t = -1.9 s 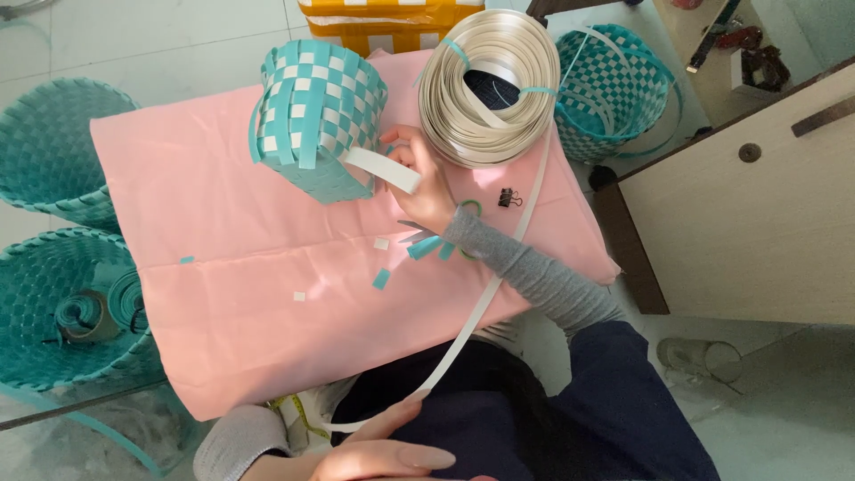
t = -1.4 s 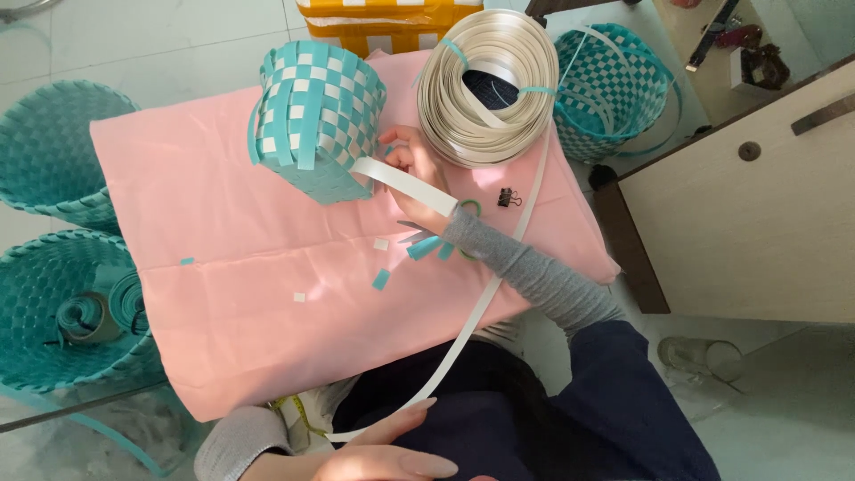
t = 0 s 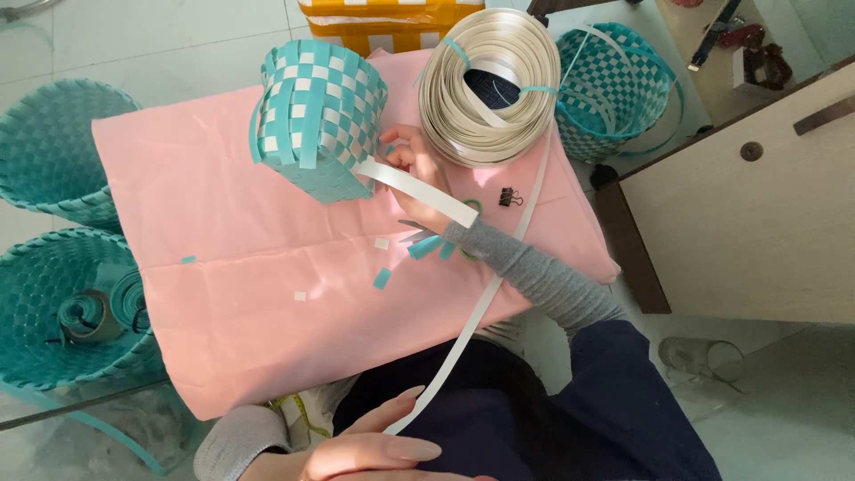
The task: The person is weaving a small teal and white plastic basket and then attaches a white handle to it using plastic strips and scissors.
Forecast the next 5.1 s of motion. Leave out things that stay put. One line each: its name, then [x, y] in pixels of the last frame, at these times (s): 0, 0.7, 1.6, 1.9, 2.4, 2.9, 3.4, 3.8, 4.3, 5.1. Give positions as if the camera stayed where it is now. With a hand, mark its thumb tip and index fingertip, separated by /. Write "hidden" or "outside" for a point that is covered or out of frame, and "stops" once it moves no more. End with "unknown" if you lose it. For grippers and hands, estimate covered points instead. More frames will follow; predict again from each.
white plastic handle strip: [422, 191] [403, 179] [406, 182] [429, 198] [410, 186] [421, 199] [405, 192] [406, 198] [412, 196] [405, 193]
left hand: [431, 445]/[439, 451] [390, 472]/[398, 457] [416, 466]/[425, 465] [422, 451]/[433, 449] [439, 466]/[409, 429] [412, 466]/[433, 430] [436, 461]/[456, 433] [392, 462]/[424, 453] [220, 220]/[359, 191] [334, 169]/[223, 132]

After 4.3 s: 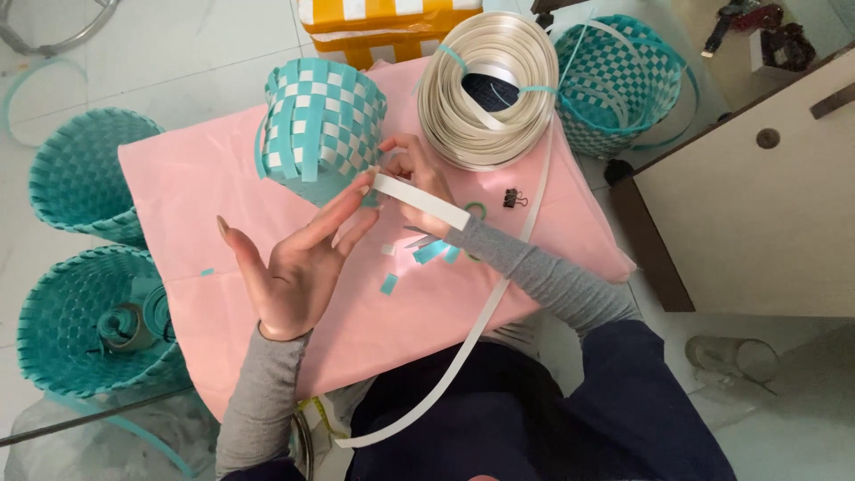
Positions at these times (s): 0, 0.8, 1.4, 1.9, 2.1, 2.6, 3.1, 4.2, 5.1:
white plastic handle strip: [421, 200] [414, 198] [411, 200] [411, 198] [413, 201] [426, 188] [419, 197] [419, 203] [380, 217]
left hand: [228, 233]/[360, 200] [344, 176]/[238, 146] [232, 176]/[220, 167] [242, 174]/[226, 169] [251, 179]/[231, 171] [357, 276]/[326, 271] [369, 282]/[337, 282] [360, 283]/[342, 301] [363, 314]/[337, 323]
right hand: [378, 177]/[383, 149] [379, 170]/[384, 149] [378, 171]/[383, 151] [377, 173]/[382, 154] [375, 173]/[381, 152] [377, 164]/[388, 148] [377, 167]/[386, 150] [376, 170]/[385, 146] [379, 297]/[361, 285]

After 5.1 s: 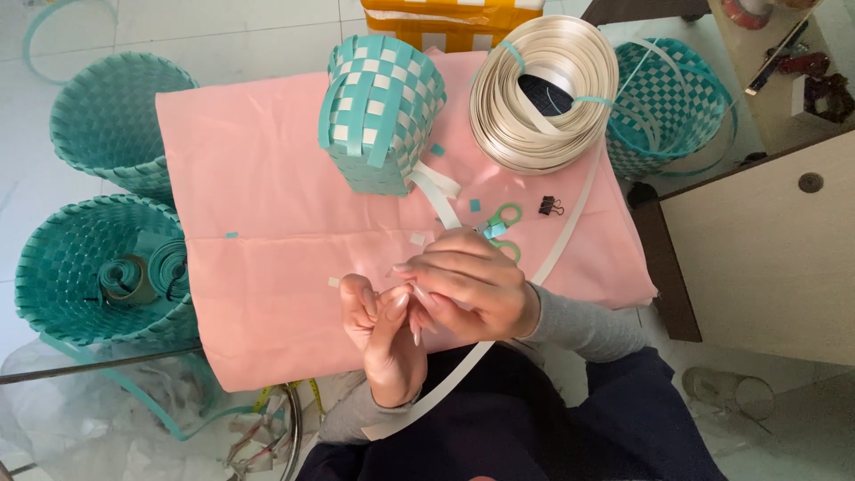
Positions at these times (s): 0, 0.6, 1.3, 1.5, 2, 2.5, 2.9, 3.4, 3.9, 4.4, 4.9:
white plastic handle strip: [442, 204] [442, 204] [442, 204] [442, 204] [442, 204] [442, 204] [442, 204] [442, 204] [442, 204] [442, 204] [424, 225]
left hand: [401, 302]/[371, 308] [408, 311]/[373, 317] [409, 315]/[374, 321] [409, 314]/[374, 322] [412, 312]/[379, 322] [406, 302]/[395, 283] [404, 304]/[397, 273] [398, 311]/[406, 265] [399, 310]/[387, 256] [366, 290]/[349, 246] [381, 276]/[360, 282]
right hand: [427, 287]/[412, 273] [436, 298]/[416, 279] [432, 303]/[419, 282] [432, 305]/[417, 282] [434, 303]/[422, 283] [429, 292]/[421, 279] [422, 294]/[411, 280] [417, 289]/[410, 277] [433, 280]/[424, 265] [481, 212]/[477, 202] [420, 250]/[422, 239]

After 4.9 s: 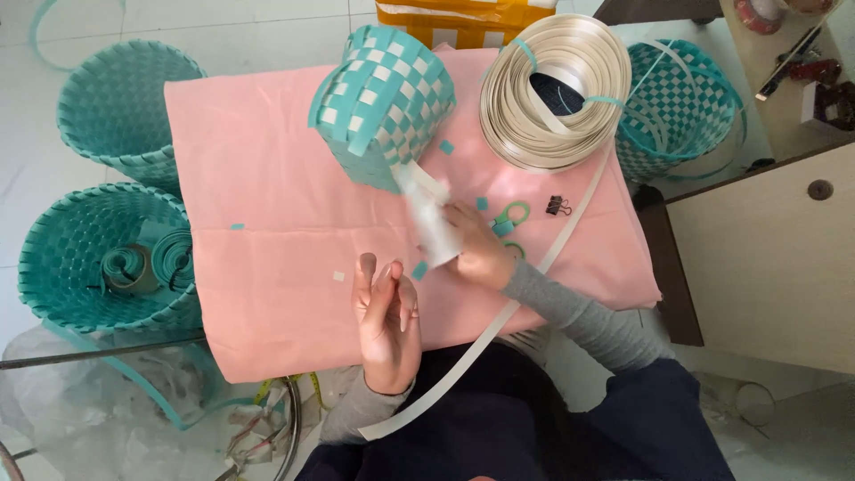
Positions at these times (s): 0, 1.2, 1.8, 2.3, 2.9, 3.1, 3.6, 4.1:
white plastic handle strip: [434, 222] [459, 222] stops
left hand: [389, 271]/[368, 277] [396, 311]/[373, 322] [403, 317]/[377, 332] [406, 315]/[384, 329] [404, 314]/[390, 328] [406, 315]/[386, 328] [408, 315]/[381, 328] [405, 309]/[378, 322]
right hand: [428, 247]/[430, 236] [436, 292]/[443, 292] [439, 302]/[443, 297] [445, 297]/[446, 295] [437, 297]/[443, 295] [440, 295]/[439, 292] [431, 293]/[444, 290] [449, 288]/[456, 281]

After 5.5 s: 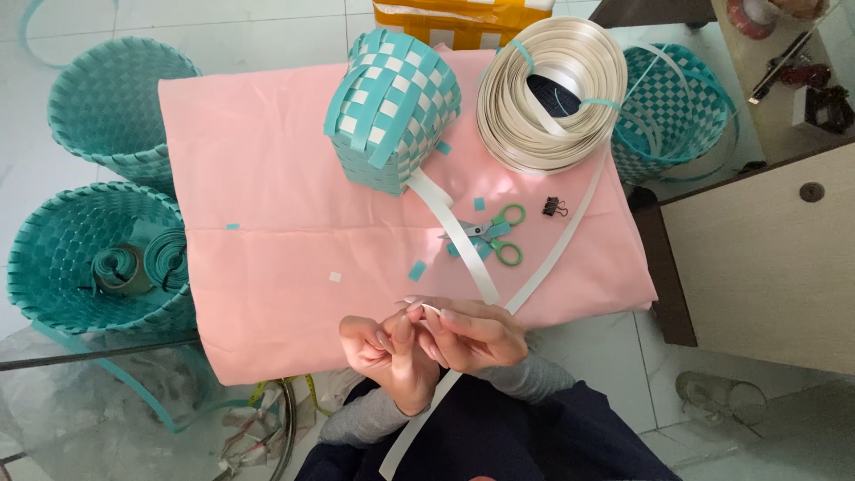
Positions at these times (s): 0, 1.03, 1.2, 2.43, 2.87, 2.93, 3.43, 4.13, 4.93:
small white strip offcut: [429, 307] [430, 311] [430, 311] [432, 308] [431, 308] [431, 307] [428, 306] [423, 301] [422, 270]
left hand: [401, 323]/[380, 341] [398, 326]/[380, 337] [399, 326]/[382, 337] [401, 322]/[384, 333] [401, 323]/[384, 334] [400, 322]/[383, 333] [399, 322]/[384, 334] [396, 316]/[380, 319] [387, 300]/[373, 294]
right hand: [436, 316]/[447, 318] [433, 324]/[444, 323] [432, 319]/[443, 321] [435, 324]/[446, 319] [435, 317]/[446, 319] [435, 318]/[444, 317] [429, 315]/[442, 317] [427, 310]/[436, 307] [428, 281]/[437, 278]

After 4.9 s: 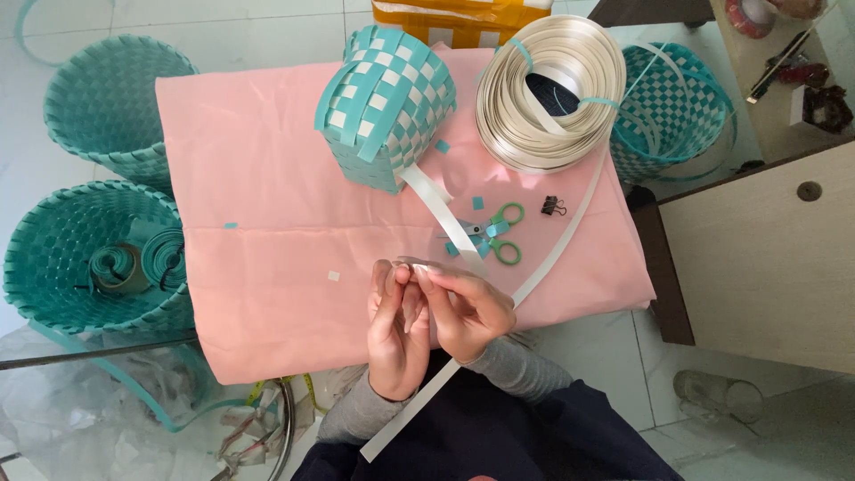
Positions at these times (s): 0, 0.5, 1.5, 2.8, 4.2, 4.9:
small white strip offcut: [419, 267] [423, 266] [425, 267] [424, 267] [429, 286] [427, 280]
left hand: [385, 298]/[371, 292] [389, 296]/[376, 284] [391, 294]/[380, 270] [377, 287]/[384, 252] [401, 308]/[371, 324] [406, 304]/[371, 317]
right hand: [426, 279]/[435, 275] [425, 279]/[438, 271] [429, 279]/[439, 271] [434, 276]/[444, 268] [437, 298]/[449, 306] [432, 290]/[449, 299]

